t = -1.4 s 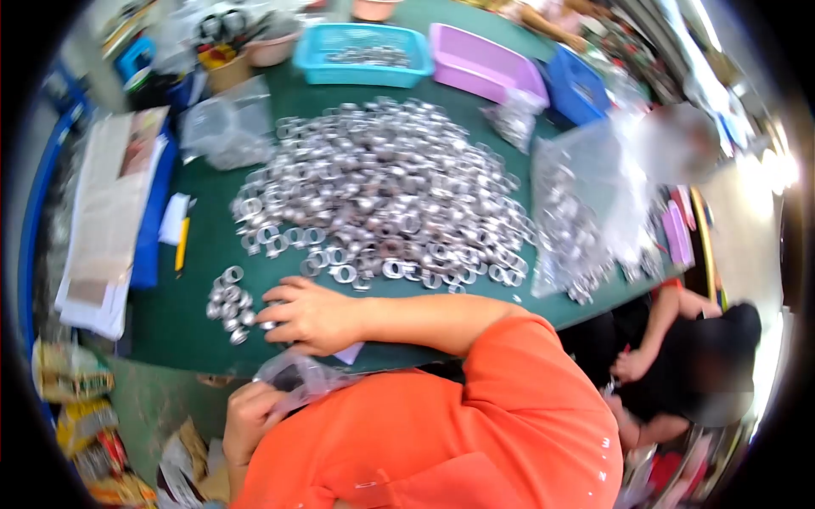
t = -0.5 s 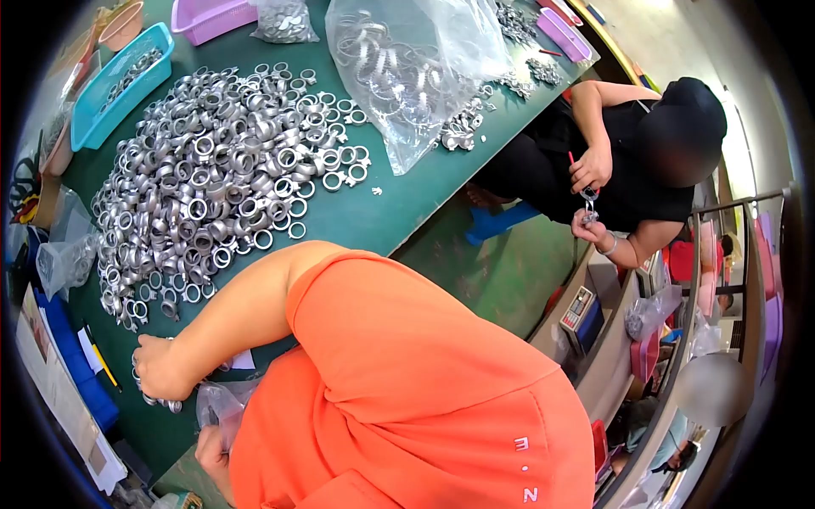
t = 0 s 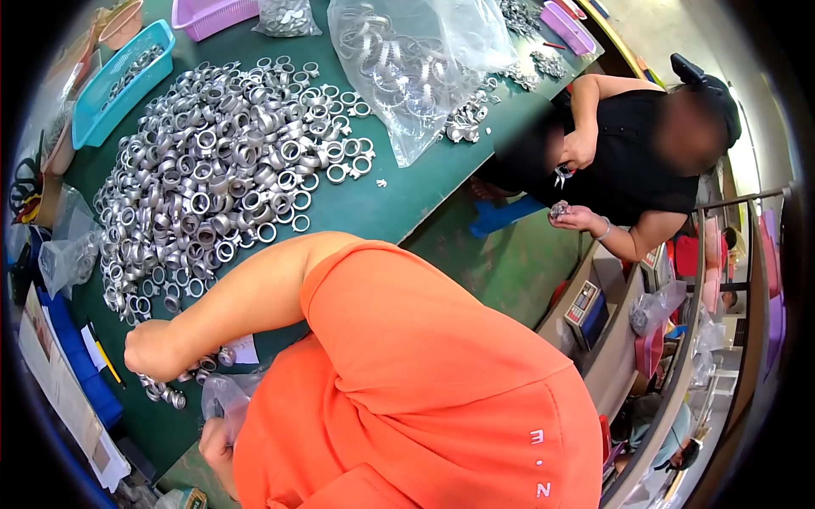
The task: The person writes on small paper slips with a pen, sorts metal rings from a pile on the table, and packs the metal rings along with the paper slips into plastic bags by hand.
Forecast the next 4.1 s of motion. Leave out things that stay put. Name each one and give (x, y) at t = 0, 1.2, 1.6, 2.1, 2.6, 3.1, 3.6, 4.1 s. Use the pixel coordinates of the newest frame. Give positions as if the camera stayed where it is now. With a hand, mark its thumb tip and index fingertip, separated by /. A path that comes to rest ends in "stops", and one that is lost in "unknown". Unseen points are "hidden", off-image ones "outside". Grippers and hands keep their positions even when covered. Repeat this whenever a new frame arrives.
small clear zip bag: (229, 400) (228, 400) (226, 402) (232, 419) (232, 417) stops
silver metal ring: hidden outside outside (147, 294) (179, 363) hidden hidden hidden
left hand: (249, 429)/(242, 430) (239, 432)/(235, 425) (240, 434)/(236, 427) (248, 447)/(245, 441) (247, 442)/(242, 439) stops
right hand: (161, 370)/(157, 369) outside outside (143, 298)/(138, 293) (183, 352)/(178, 364) (161, 371)/(157, 367) (157, 384)/(143, 373) (161, 369)/(153, 372)

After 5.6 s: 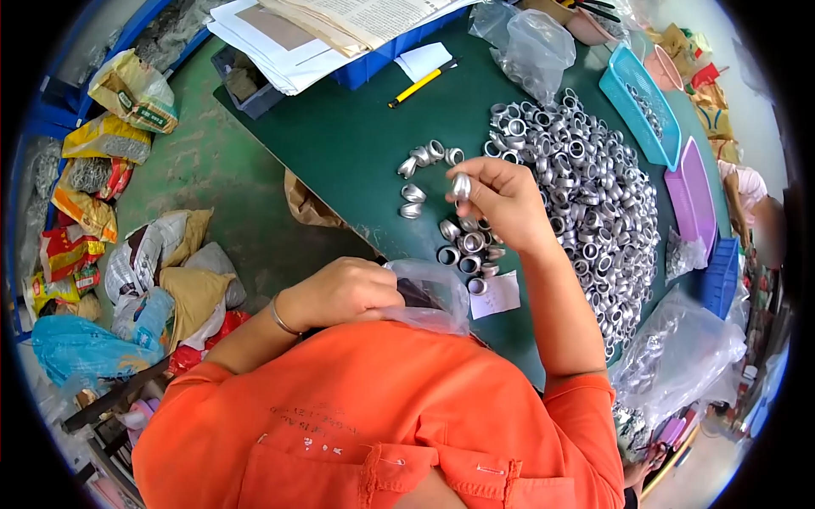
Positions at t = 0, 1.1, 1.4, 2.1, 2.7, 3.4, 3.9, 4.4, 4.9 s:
silver metal ring: (413, 193) (469, 190) (472, 195) hidden hidden hidden hidden hidden hidden
silver metal ring: (410, 210) (410, 210) (410, 210) (410, 210) (444, 197) hidden hidden hidden hidden
silver metal ring: (455, 157) (455, 157) (455, 157) (455, 157) (455, 157) (453, 156) (465, 177) hidden hidden
silver metal ring: (436, 150) (436, 150) (436, 150) (436, 150) (436, 150) (436, 150) (436, 150) (433, 149) (472, 170)
right hand: (460, 184)/(449, 181) (461, 188)/(456, 177) (466, 189)/(464, 184) (466, 205)/(445, 199) (442, 188)/(431, 186) (457, 163)/(458, 144) (463, 190)/(455, 167) (449, 160)/(447, 145) (471, 177)/(468, 166)

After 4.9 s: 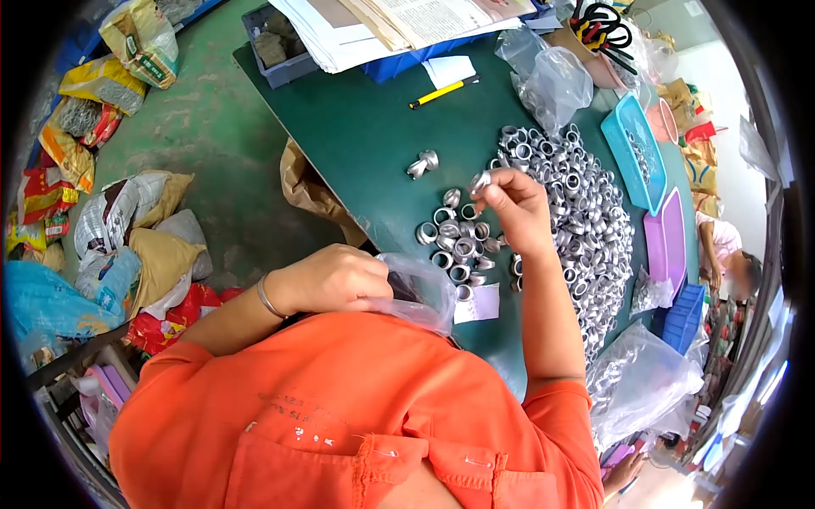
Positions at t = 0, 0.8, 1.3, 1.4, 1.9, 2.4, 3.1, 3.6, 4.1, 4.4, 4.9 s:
small clear zip bag: (415, 293) (412, 295) (412, 292) (415, 293) (412, 290) (416, 296) (415, 300) (440, 314) (450, 321) stops
silver metal ring: (429, 159) (451, 162) hidden hidden hidden hidden hidden hidden hidden hidden hidden
silver metal ring: (416, 168) (416, 168) (416, 168) (416, 168) (432, 177) hidden hidden hidden hidden hidden hidden
silver metal ring: hidden hidden hidden hidden hidden (467, 190) (488, 224) hidden hidden hidden hidden
silver metal ring: (463, 293) (463, 293) (463, 293) (463, 293) (463, 293) (463, 293) (463, 293) (463, 293) (497, 279) (438, 320) hidden
left hand: (378, 303)/(381, 300) (375, 308)/(379, 304) (375, 306)/(379, 302) (374, 307)/(381, 303) (375, 306)/(380, 304) (376, 308)/(381, 304) (378, 313)/(378, 308) (400, 319)/(398, 315) (411, 325)/(403, 320) (413, 328)/(404, 322) (404, 329)/(399, 322)
right hand: (480, 190)/(479, 179) (452, 161)/(447, 155) (444, 209)/(432, 205) (439, 213)/(425, 207) (440, 171)/(434, 163) (468, 185)/(462, 180) (477, 242)/(511, 208) (484, 294)/(492, 280) (486, 292)/(498, 286) (476, 322)/(481, 309) (485, 278)/(496, 266)

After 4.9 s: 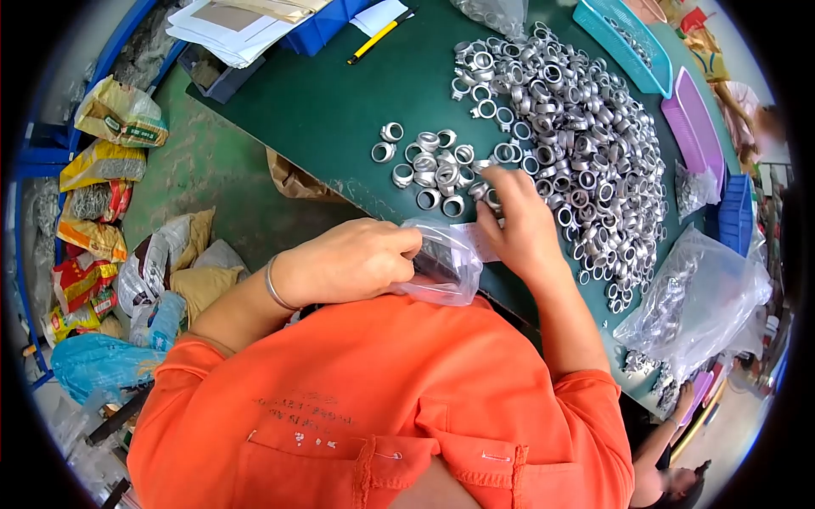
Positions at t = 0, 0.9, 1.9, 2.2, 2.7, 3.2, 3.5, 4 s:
small clear zip bag: (441, 262) (435, 251) stops
silver metal ring: (480, 191) (456, 210) hidden hidden hidden hidden hidden hidden
silver metal ring: (428, 199) (428, 199) (430, 200) (436, 223) hidden hidden hidden hidden
silver metal ring: hidden hidden (424, 179) (424, 179) (424, 179) (432, 175) (413, 241) hidden
right hand: (482, 206)/(490, 189) (459, 230)/(470, 213) (454, 219)/(438, 202) (446, 239)/(446, 220) (461, 178)/(459, 164) (437, 190)/(439, 169) (438, 220)/(427, 195) (401, 180)/(404, 148)

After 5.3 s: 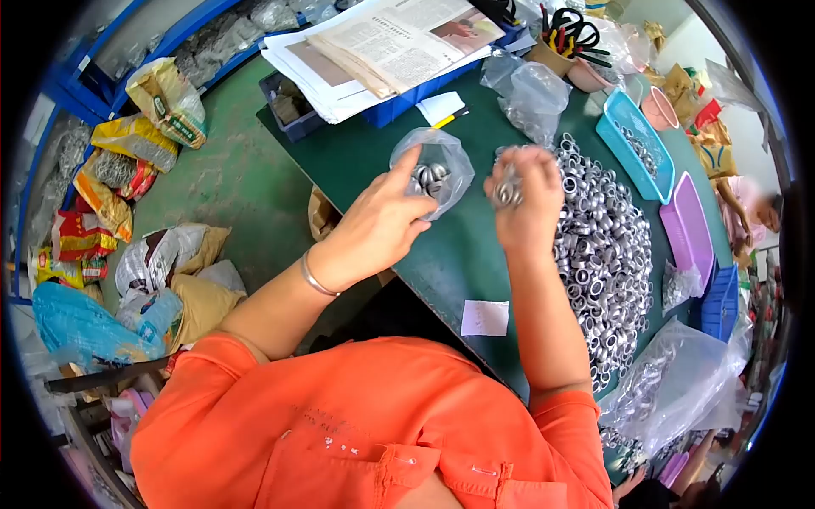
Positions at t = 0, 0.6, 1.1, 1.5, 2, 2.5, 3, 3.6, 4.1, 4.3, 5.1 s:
small white paper slip: (485, 318) (485, 318) (473, 274) (463, 251) (474, 243) (476, 248) (478, 252) (479, 252) (482, 245) (482, 246) (460, 175)
yellow and black pen: (446, 120) (446, 120) (446, 120) (446, 120) (446, 126) (527, 257) (513, 288) (515, 294) (482, 170) (450, 121) (441, 113)
left hand: (421, 226)/(432, 207) (404, 180)/(408, 161) (455, 286)/(463, 269) (439, 264)/(446, 262) (451, 276)/(455, 259) (447, 275)/(458, 262) (448, 271)/(458, 263) (448, 270)/(458, 264) (463, 264)/(469, 224) (467, 260)/(467, 234) (428, 224)/(429, 169)
right hand: (508, 159)/(512, 159) (492, 210)/(493, 196) (485, 288)/(486, 279) (480, 251)/(483, 245) (459, 127)/(453, 121) (504, 241)/(507, 232) (489, 264)/(496, 274) (491, 267)/(500, 276) (486, 146)/(485, 129) (466, 113)/(464, 98) (462, 169)/(457, 156)

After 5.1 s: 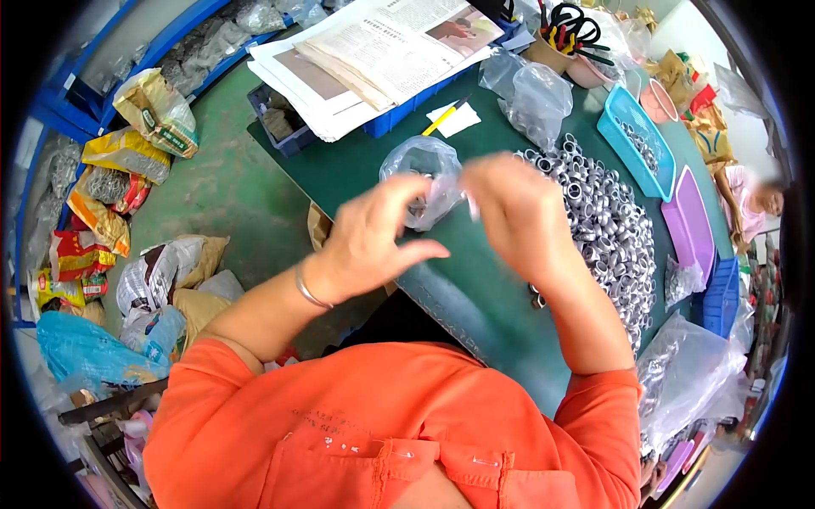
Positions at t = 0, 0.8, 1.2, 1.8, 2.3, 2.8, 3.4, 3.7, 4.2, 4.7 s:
small clear zip bag: (420, 182) (418, 195) (430, 179) (450, 230) (459, 235) (464, 216) (479, 241) (472, 227) (462, 246) (469, 251)
small white paper slip: (471, 204) (418, 202) (417, 201) (488, 255) (498, 272) (512, 260) (469, 252) (467, 237) (458, 256) (463, 262)
clear plastic bag with metal parts: (536, 103) (536, 103) (536, 103) (536, 103) (536, 103) (536, 103) (541, 87) (487, 152) (483, 196) (488, 209)
left hand: (436, 247)/(436, 194) (405, 182)/(421, 174) (408, 178)/(410, 163) (441, 191)/(446, 190) (446, 219)/(436, 206) (472, 239)/(475, 180) (462, 231)/(466, 224) (460, 214)/(464, 205) (469, 231)/(471, 217) (467, 237)/(479, 227)
right hand: (471, 193)/(466, 180) (417, 198)/(405, 184) (436, 208)/(453, 167) (484, 225)/(498, 203) (489, 256)/(509, 232) (497, 240)/(522, 237) (546, 78)/(560, 88) (524, 179)/(534, 170) (517, 217)/(527, 207) (518, 217)/(533, 205)

